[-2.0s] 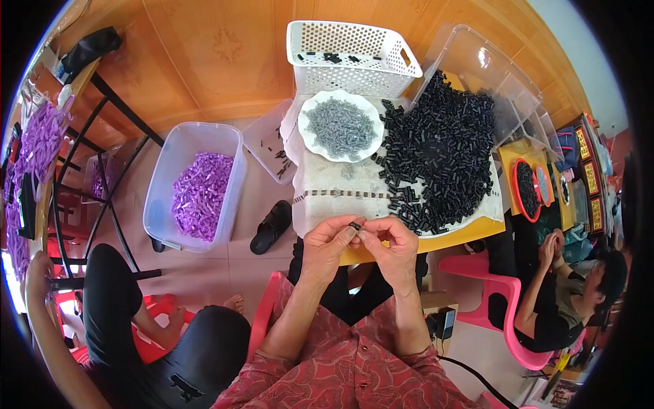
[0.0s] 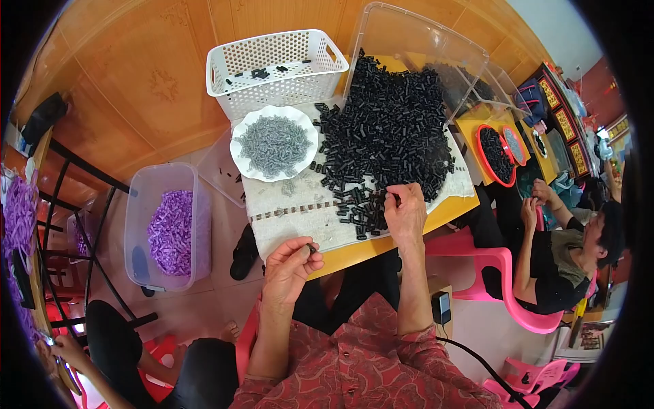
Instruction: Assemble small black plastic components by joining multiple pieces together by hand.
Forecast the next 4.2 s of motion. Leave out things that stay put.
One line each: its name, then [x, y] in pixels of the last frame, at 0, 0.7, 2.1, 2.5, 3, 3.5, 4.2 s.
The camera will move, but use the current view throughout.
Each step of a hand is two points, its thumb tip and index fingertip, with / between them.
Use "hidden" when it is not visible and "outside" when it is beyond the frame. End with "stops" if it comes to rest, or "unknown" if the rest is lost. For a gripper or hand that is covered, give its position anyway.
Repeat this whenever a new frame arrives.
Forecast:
right hand: [393, 196]/[393, 191] [378, 188]/[379, 186] [332, 251]/[327, 246] [329, 253]/[323, 249] [327, 254]/[324, 251] [325, 258]/[323, 254] [323, 260]/[320, 256]

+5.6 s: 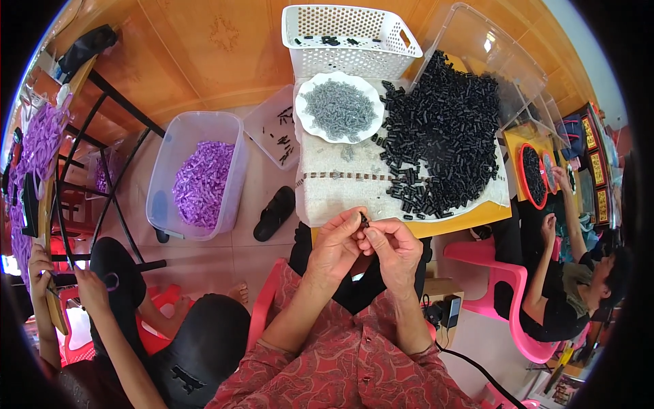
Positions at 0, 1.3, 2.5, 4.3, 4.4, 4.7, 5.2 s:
left hand: [353, 215]/[362, 209] [358, 221]/[363, 211] [368, 239]/[372, 206] [335, 53]/[334, 54] [336, 60]/[337, 62] [357, 160]/[358, 152] [365, 203]/[367, 195]
right hand: [371, 232]/[371, 226] [371, 229]/[374, 227] [374, 230]/[383, 215] [389, 225]/[390, 218] [395, 222]/[397, 215] [427, 201]/[429, 195] [421, 187]/[424, 182]

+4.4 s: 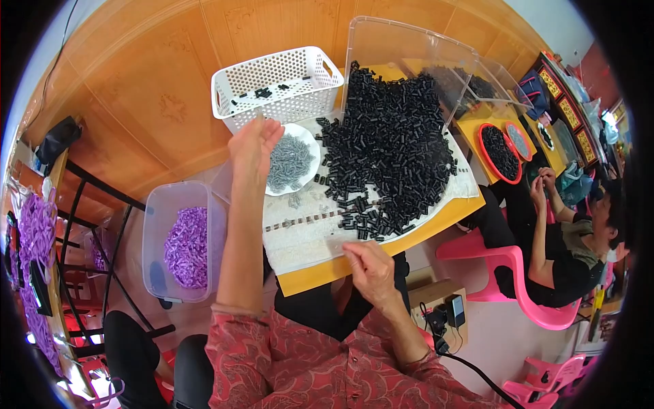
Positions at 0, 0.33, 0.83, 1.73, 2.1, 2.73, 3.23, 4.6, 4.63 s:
small black plastic clip half: hidden hidden hidden hidden hidden [338, 246] [335, 251] [324, 251] [323, 251]
left hand: [262, 117]/[264, 117] [301, 206]/[302, 197] [321, 241]/[322, 233] unknown
right hand: [352, 252]/[351, 246] [381, 222]/[381, 217] [375, 209]/[378, 204] [372, 212]/[374, 205] [372, 208]/[374, 203] [346, 247]/[348, 238] [343, 252]/[342, 238] [339, 219]/[339, 215] [338, 217]/[338, 214]

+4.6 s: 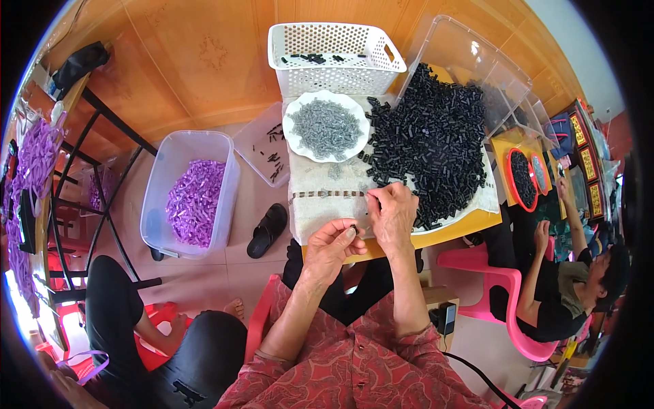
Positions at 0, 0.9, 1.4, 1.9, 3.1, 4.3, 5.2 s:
small black plastic clip half: [354, 229] [346, 224] [359, 235] hidden [364, 241] [355, 233] [352, 232]
small black plastic clip half: hidden hidden hidden hidden hidden [384, 225] [362, 237]
left hand: [349, 231]/[355, 222] [334, 226]/[344, 216] [358, 240]/[363, 228] [365, 251]/[372, 242] [362, 245]/[369, 232] [350, 237]/[356, 225] [343, 233]/[351, 222]
right hand: [372, 199]/[373, 195] [372, 221]/[373, 217] [373, 237]/[374, 232] [380, 249]/[386, 248] [424, 199]/[422, 193] [389, 228]/[385, 217] [366, 244]/[366, 234]

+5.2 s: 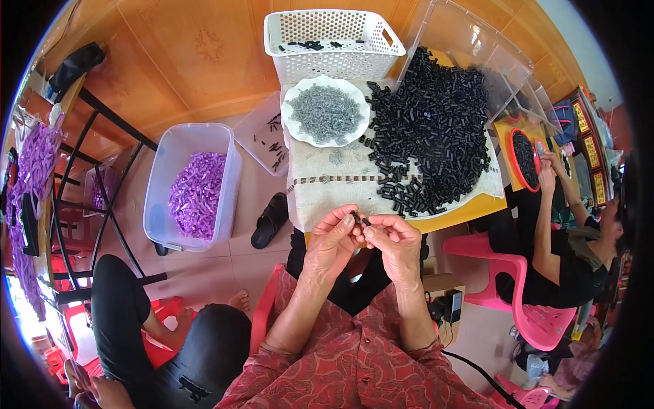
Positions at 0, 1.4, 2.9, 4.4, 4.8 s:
small black plastic clip half: [356, 218] [358, 216] [364, 221] stops
left hand: [346, 218]/[354, 207] [350, 219]/[354, 207] [355, 222]/[361, 212] [359, 233]/[359, 215] [356, 230]/[356, 212]
right hand: [370, 230]/[370, 219] [367, 230]/[371, 225] [373, 231]/[378, 225] stops

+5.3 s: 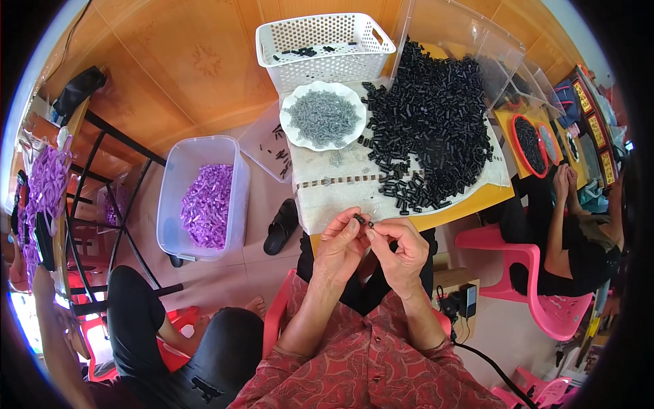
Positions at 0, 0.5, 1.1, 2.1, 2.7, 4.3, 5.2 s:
small black plastic clip half: [360, 219] [360, 219] [363, 222] [370, 234] [371, 234] [372, 229] hidden
left hand: [352, 223]/[355, 209] [353, 224]/[356, 212] [358, 227]/[360, 214] [362, 233]/[366, 220] [366, 231]/[368, 211] [363, 229]/[368, 211] [311, 54]/[314, 53]
right hand: [373, 232]/[379, 228] [370, 234]/[376, 229] [372, 235]/[378, 231] [373, 245]/[378, 225] [373, 244]/[375, 224] [374, 238]/[379, 220] [388, 229]/[389, 223]

